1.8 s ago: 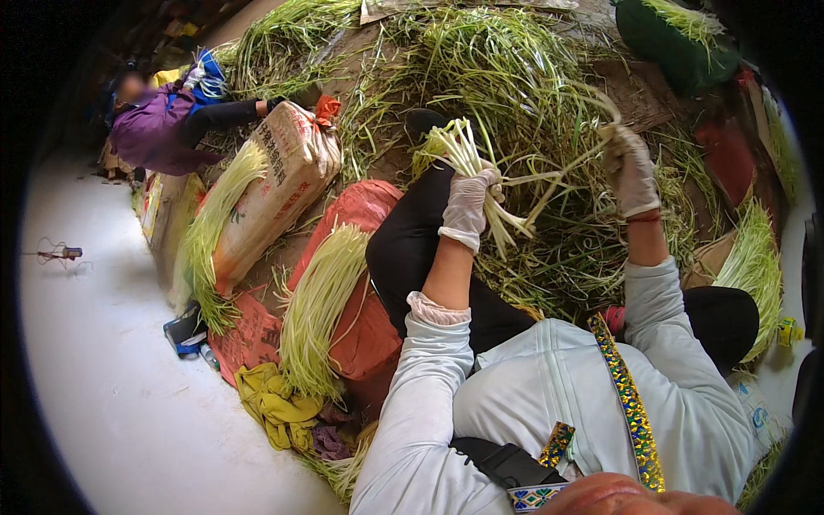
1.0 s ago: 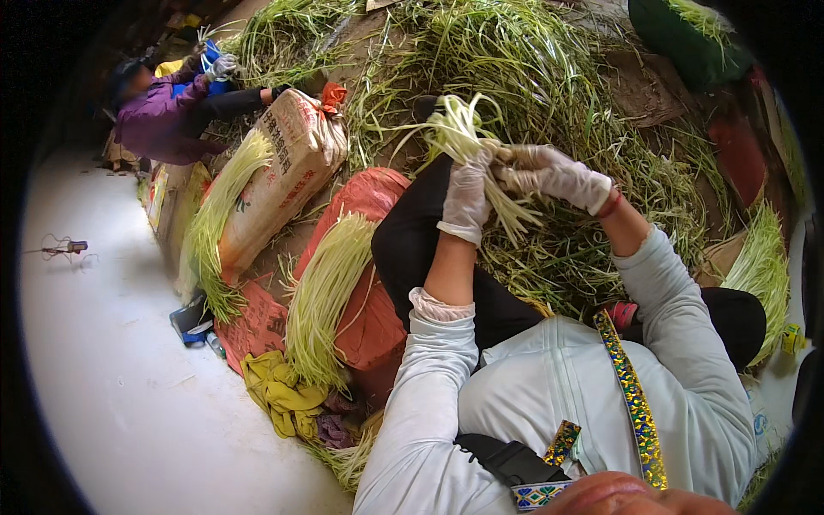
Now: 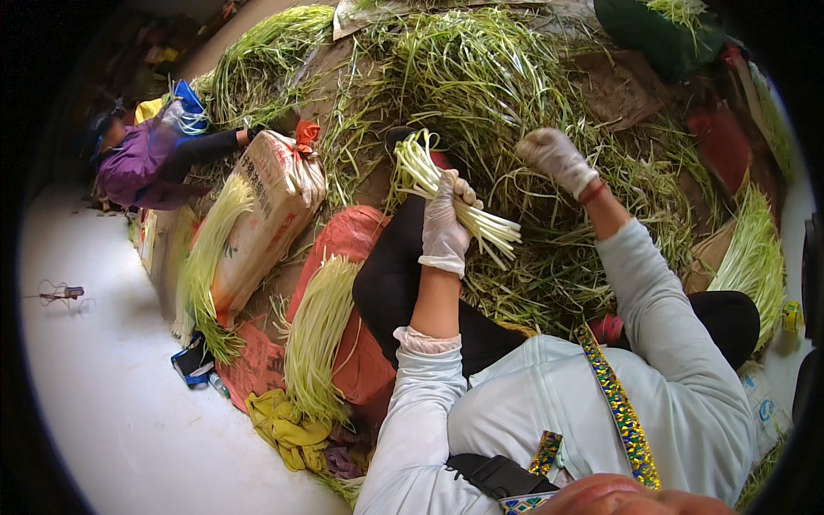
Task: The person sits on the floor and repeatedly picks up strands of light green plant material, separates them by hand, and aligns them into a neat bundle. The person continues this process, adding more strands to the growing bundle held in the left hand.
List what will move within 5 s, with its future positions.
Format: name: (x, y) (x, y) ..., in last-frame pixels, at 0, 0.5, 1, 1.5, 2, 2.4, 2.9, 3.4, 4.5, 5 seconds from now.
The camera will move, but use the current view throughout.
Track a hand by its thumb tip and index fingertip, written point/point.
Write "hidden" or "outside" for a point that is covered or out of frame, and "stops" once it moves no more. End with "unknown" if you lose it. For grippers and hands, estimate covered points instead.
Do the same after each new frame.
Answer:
bundle of pale green stalks: (438, 187) (441, 189) (452, 184) (467, 180) (458, 181) (439, 181) (472, 176) (465, 180) (383, 202) (409, 186)
single light green stalk: hidden (588, 71) (504, 161) (502, 158) (489, 162) (480, 173) (503, 151) (576, 159) (461, 184) (443, 170)
left hand: (447, 170)/(455, 177) (442, 174)/(452, 174) (491, 186)/(480, 182) (502, 192)/(494, 184) (498, 192)/(487, 183) (475, 185)/(459, 174) (507, 204)/(500, 193) (482, 207)/(479, 199) (372, 178)/(382, 186) (411, 168)/(423, 161)
right hand: (514, 153)/(521, 158) (587, 118)/(584, 106) (519, 219)/(514, 192) (504, 216)/(505, 210) (521, 199)/(520, 199) (582, 235)/(585, 223) (509, 152)/(506, 154) (651, 108)/(644, 103) (586, 192)/(579, 193) (502, 202)/(500, 199)

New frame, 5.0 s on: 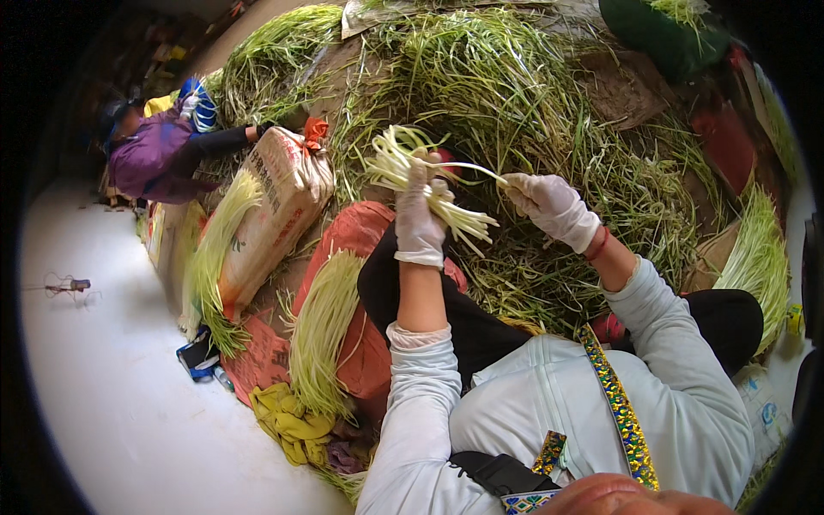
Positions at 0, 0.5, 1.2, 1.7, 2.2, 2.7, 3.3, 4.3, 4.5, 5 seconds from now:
bundle of pale green stalks: (415, 180) (437, 175) (422, 183) (447, 180) (441, 185) (460, 185) (469, 180) (473, 179) (472, 181) (421, 183)
single light green stalk: hidden hidden hidden hidden (570, 99) (539, 146) (518, 169) (510, 159) (512, 173) hidden
left hand: (417, 162)/(429, 156) (439, 163)/(451, 176) (427, 174)/(416, 157) (464, 181)/(459, 165) (456, 184)/(453, 166) (489, 185)/(482, 177) (498, 190)/(492, 176) (508, 188)/(501, 186) (509, 201)/(502, 197) (436, 169)/(433, 170)
right hand: (506, 197)/(504, 194) (530, 134)/(554, 106) (582, 263)/(575, 253) (555, 127)/(555, 122) (595, 127)/(583, 110) (555, 189)/(545, 174) (564, 183)/(562, 183) (532, 196)/(528, 195) (547, 181)/(545, 181) (568, 119)/(565, 115)

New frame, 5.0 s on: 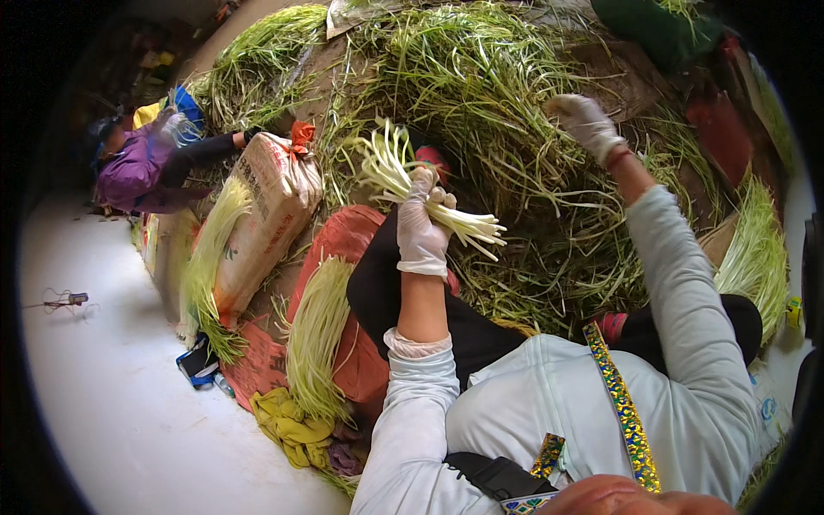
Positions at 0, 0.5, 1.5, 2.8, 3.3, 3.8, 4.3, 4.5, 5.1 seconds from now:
bundle of pale green stalks: (407, 188) (417, 193) (469, 176) (458, 177) (414, 184) (420, 171) (396, 183) (409, 183) (403, 202)
single light green stalk: hidden (587, 66) (559, 121) (485, 163) (501, 186) (450, 168) (446, 192) (439, 217) (423, 258)
left hand: (422, 173)/(419, 175) (432, 177)/(429, 179) (479, 209)/(474, 198) (487, 180)/(472, 165) (447, 175)/(432, 171) (452, 168)/(451, 166) (402, 164)/(413, 171) (407, 177)/(423, 182) (409, 227)/(442, 191)
right hand: (558, 115)/(556, 110) (629, 85)/(621, 78) (591, 148)/(591, 145) (513, 196)/(509, 186) (621, 175)/(621, 164) (500, 208)/(496, 211) (592, 181)/(553, 149) (478, 194)/(430, 164) (473, 218)/(457, 206)

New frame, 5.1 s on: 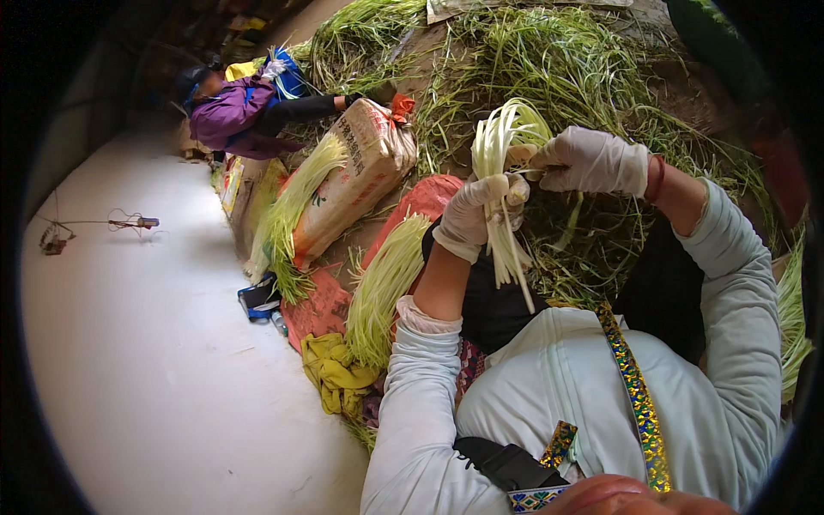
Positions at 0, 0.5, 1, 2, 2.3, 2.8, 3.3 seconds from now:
bundle of pale green stalks: (492, 161) (479, 261) (472, 301) (438, 266) (428, 299) (428, 267) (406, 258)
left hand: (495, 177)/(524, 158) (457, 316)/(451, 321) (446, 378)/(442, 380) (428, 291)/(392, 232) (392, 244)/(393, 214) (359, 197)/(362, 199) (300, 294)/(329, 302)
right hand: (547, 185)/(535, 175) (620, 117)/(605, 95) (555, 184)/(537, 161) (441, 287)/(451, 285) (451, 299)/(398, 245) (395, 239)/(352, 168) (480, 218)/(482, 214)

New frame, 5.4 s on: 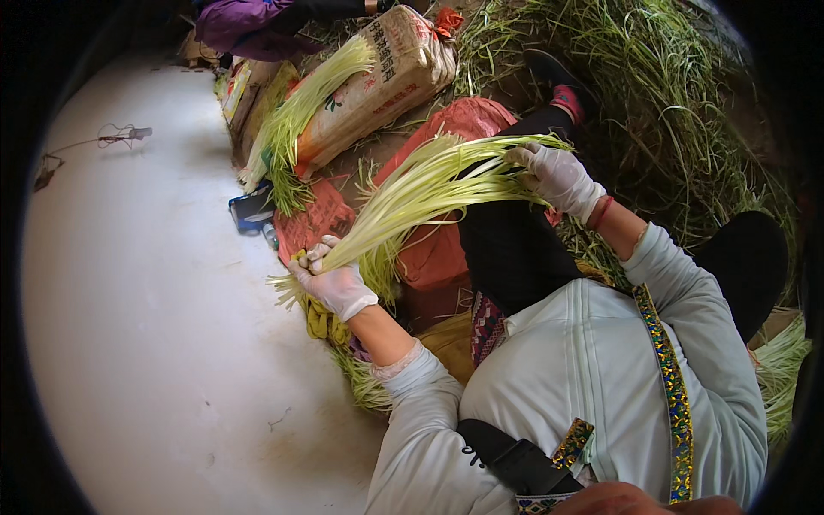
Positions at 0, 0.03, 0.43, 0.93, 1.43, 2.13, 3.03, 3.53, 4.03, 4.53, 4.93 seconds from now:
bundle of pale green stalks: (412, 203) (412, 204) (417, 195) (434, 181) (420, 195) (417, 199) (413, 214) (410, 214) (406, 216) stops
left hand: (290, 262)/(307, 267) (291, 262)/(307, 267) (287, 258)/(307, 267) (298, 240)/(318, 248) (284, 262)/(300, 265) (292, 257)/(311, 263) (274, 271)/(292, 277) (274, 273)/(292, 279) (275, 272)/(292, 278) (273, 272)/(291, 279) (263, 282)/(280, 288)
right hand: (527, 177)/(513, 163) (527, 179)/(511, 164) (522, 186)/(514, 181) (527, 149)/(530, 147) (586, 125)/(589, 118) (557, 140)/(563, 136) (603, 193)/(610, 191) (522, 193)/(517, 182) (525, 199)/(513, 187) (533, 185)/(531, 182) (589, 146)/(588, 142)

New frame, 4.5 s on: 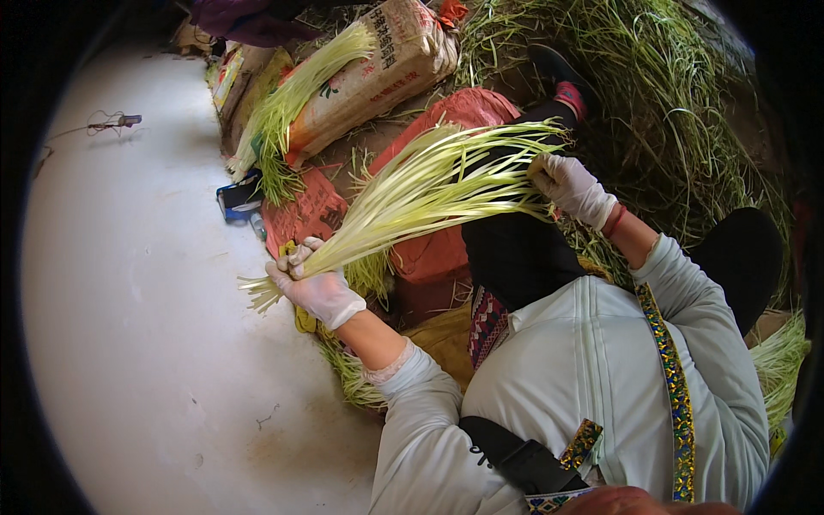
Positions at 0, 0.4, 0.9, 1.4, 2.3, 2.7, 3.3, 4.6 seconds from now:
bundle of pale green stalks: (404, 206) (401, 209) (394, 210) stops
left hand: (264, 264)/(284, 270) (253, 274)/(272, 281) (254, 275)/(277, 278) (257, 255)/(281, 258) (252, 256)/(275, 259) (252, 262)/(275, 264) (250, 269)/(272, 270) (245, 270)/(265, 275)
right hand: (539, 178)/(536, 175) (594, 142)/(593, 138) (535, 181)/(541, 179) (541, 175)/(546, 171) (574, 152)/(572, 144) (551, 192)/(549, 184) (585, 176)/(585, 169) (571, 224)/(571, 223)

